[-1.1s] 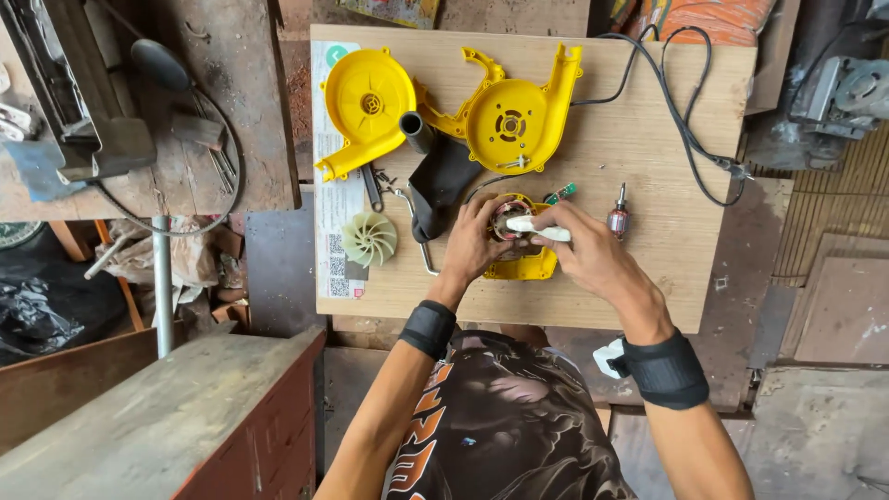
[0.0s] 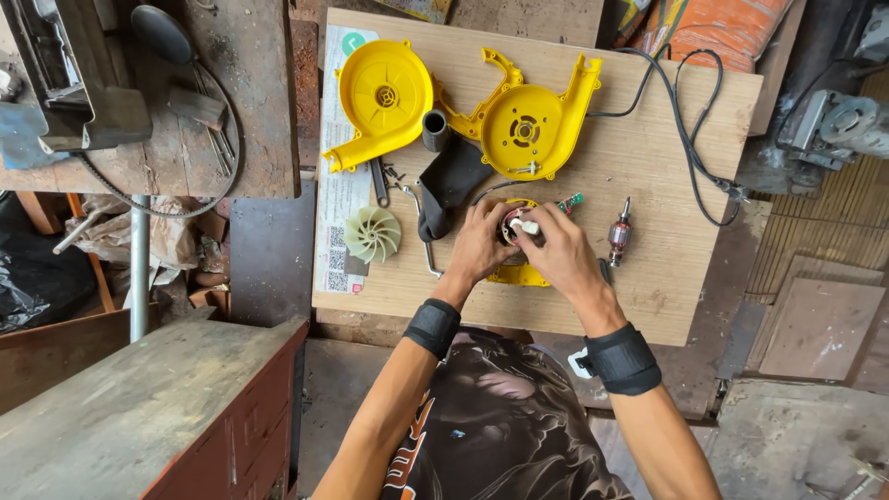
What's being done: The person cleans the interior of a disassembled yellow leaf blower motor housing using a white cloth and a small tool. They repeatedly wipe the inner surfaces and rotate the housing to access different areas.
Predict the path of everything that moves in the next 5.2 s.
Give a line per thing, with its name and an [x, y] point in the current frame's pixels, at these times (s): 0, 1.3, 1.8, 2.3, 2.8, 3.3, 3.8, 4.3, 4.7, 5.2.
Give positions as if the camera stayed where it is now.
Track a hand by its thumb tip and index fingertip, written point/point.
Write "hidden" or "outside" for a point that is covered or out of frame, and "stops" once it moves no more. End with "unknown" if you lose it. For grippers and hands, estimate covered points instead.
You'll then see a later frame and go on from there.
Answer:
yellow motor housing with stator: [518, 243] [518, 246] [525, 246] [534, 249] [534, 249] [534, 249] [534, 249] [545, 249] stops
white-handled cleaning brush: [526, 226] [529, 234] [645, 234] [667, 293] [681, 285] [666, 291] [674, 331] [648, 265] [626, 256] [623, 250]
L-shaped metal socket wrench: [422, 232] [422, 232] [422, 232] [422, 232] [430, 239] [484, 279] [605, 276] [590, 248] [567, 232] [567, 228]
left hand: [518, 249]/[517, 203] [521, 253]/[517, 207] [526, 257]/[521, 206] [472, 239]/[467, 221] [431, 253]/[421, 249] [475, 315]/[467, 305] [558, 294]/[562, 275] [549, 266]/[532, 208] [542, 269]/[531, 215] [544, 273]/[529, 216]
right hand: [515, 236]/[523, 218] [527, 246]/[528, 236] [647, 233]/[652, 226] [625, 270]/[629, 263] [634, 270]/[636, 264] [629, 273]/[630, 255] [638, 313]/[637, 304] [628, 286]/[630, 272] [587, 269]/[586, 256] [584, 272]/[590, 257]

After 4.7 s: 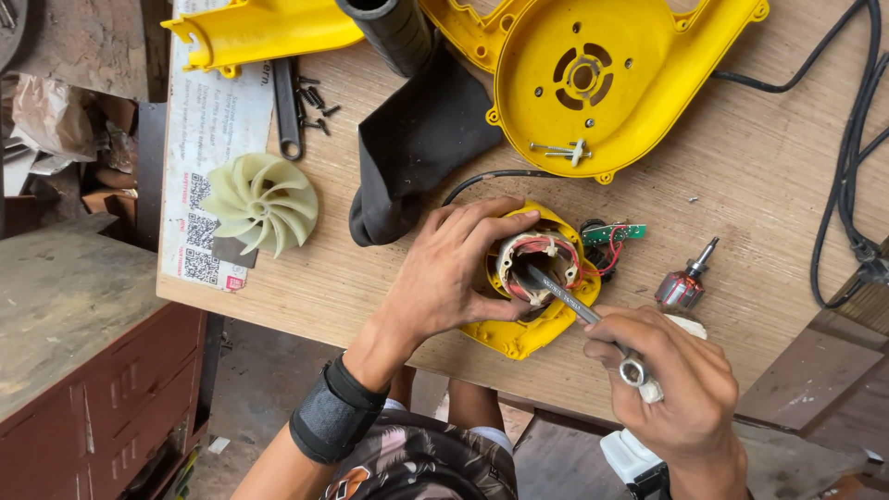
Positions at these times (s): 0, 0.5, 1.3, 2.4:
left hand: [522, 306]/[531, 217] [523, 313]/[526, 219] [524, 321]/[527, 221] [525, 325]/[532, 226]
right hand: [595, 338]/[602, 323] [588, 347]/[608, 331] [594, 353]/[612, 338] [594, 380]/[608, 349]

